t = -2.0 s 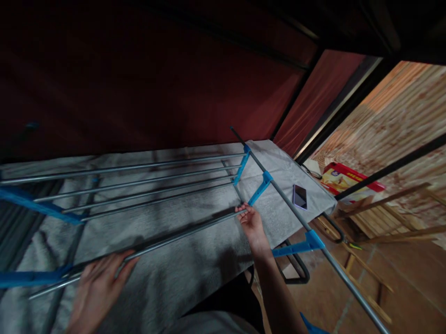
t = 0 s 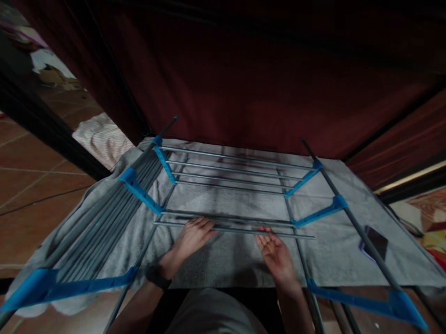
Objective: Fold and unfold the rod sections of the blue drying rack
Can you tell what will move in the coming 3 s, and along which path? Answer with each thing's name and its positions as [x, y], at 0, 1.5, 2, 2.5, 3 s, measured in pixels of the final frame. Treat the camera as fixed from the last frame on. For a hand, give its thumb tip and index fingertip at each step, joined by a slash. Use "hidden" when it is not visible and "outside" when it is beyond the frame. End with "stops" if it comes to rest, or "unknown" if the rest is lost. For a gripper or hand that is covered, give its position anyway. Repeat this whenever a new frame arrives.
loose grey metal rod: [233, 230] [225, 227] [227, 225] [226, 225] [222, 229]
left hand: [216, 231]/[212, 231] [213, 232]/[231, 219] [206, 226]/[203, 223] [208, 227]/[205, 224] [205, 229]/[206, 228]
right hand: [268, 233]/[270, 230] [225, 230]/[220, 227] [261, 231]/[255, 227] [293, 233]/[295, 227] [295, 229]/[293, 234]

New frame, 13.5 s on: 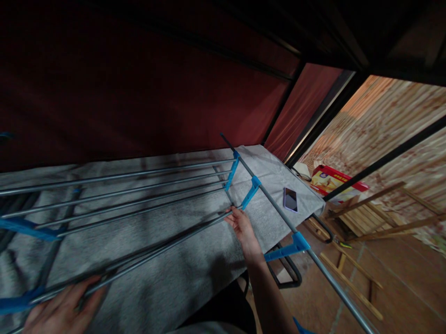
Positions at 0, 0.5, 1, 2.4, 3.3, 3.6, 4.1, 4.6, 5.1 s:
loose grey metal rod: [164, 249] [160, 249] [163, 248] [164, 245] [164, 244] [156, 249] [150, 250] [148, 247] [154, 239]

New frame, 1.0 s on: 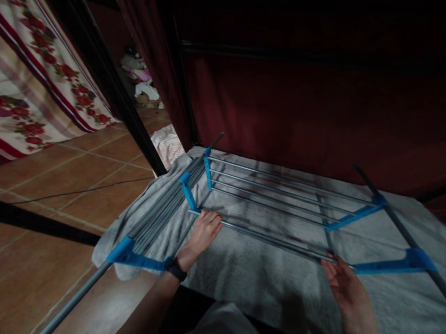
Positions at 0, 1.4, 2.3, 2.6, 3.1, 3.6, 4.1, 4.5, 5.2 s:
loose grey metal rod: [254, 235] [258, 233] [259, 232] [254, 232] [253, 230] [254, 227] [255, 224] [254, 223] [253, 227]
right hand: [335, 260]/[335, 259] [342, 253]/[342, 262] [341, 253]/[342, 263] [341, 260]/[340, 264] [313, 264]/[311, 260] [291, 249]/[280, 231] [289, 246]/[275, 229] [290, 246]/[274, 229] [290, 251]/[274, 233]

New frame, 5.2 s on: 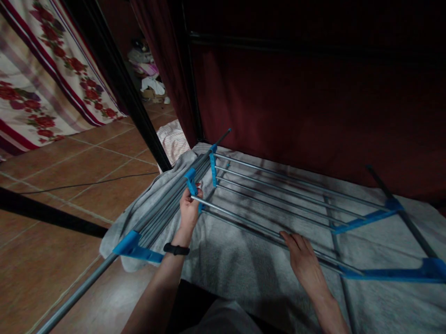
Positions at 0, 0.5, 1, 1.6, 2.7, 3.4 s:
left hand: [203, 193]/[199, 188] [195, 198]/[199, 192] [204, 188]/[199, 191] [205, 183]/[196, 193] stops
right hand: [295, 252]/[279, 234] [294, 251]/[277, 232] [294, 250]/[278, 234] [215, 215]/[212, 206] [201, 204]/[199, 200] [202, 203]/[201, 201]

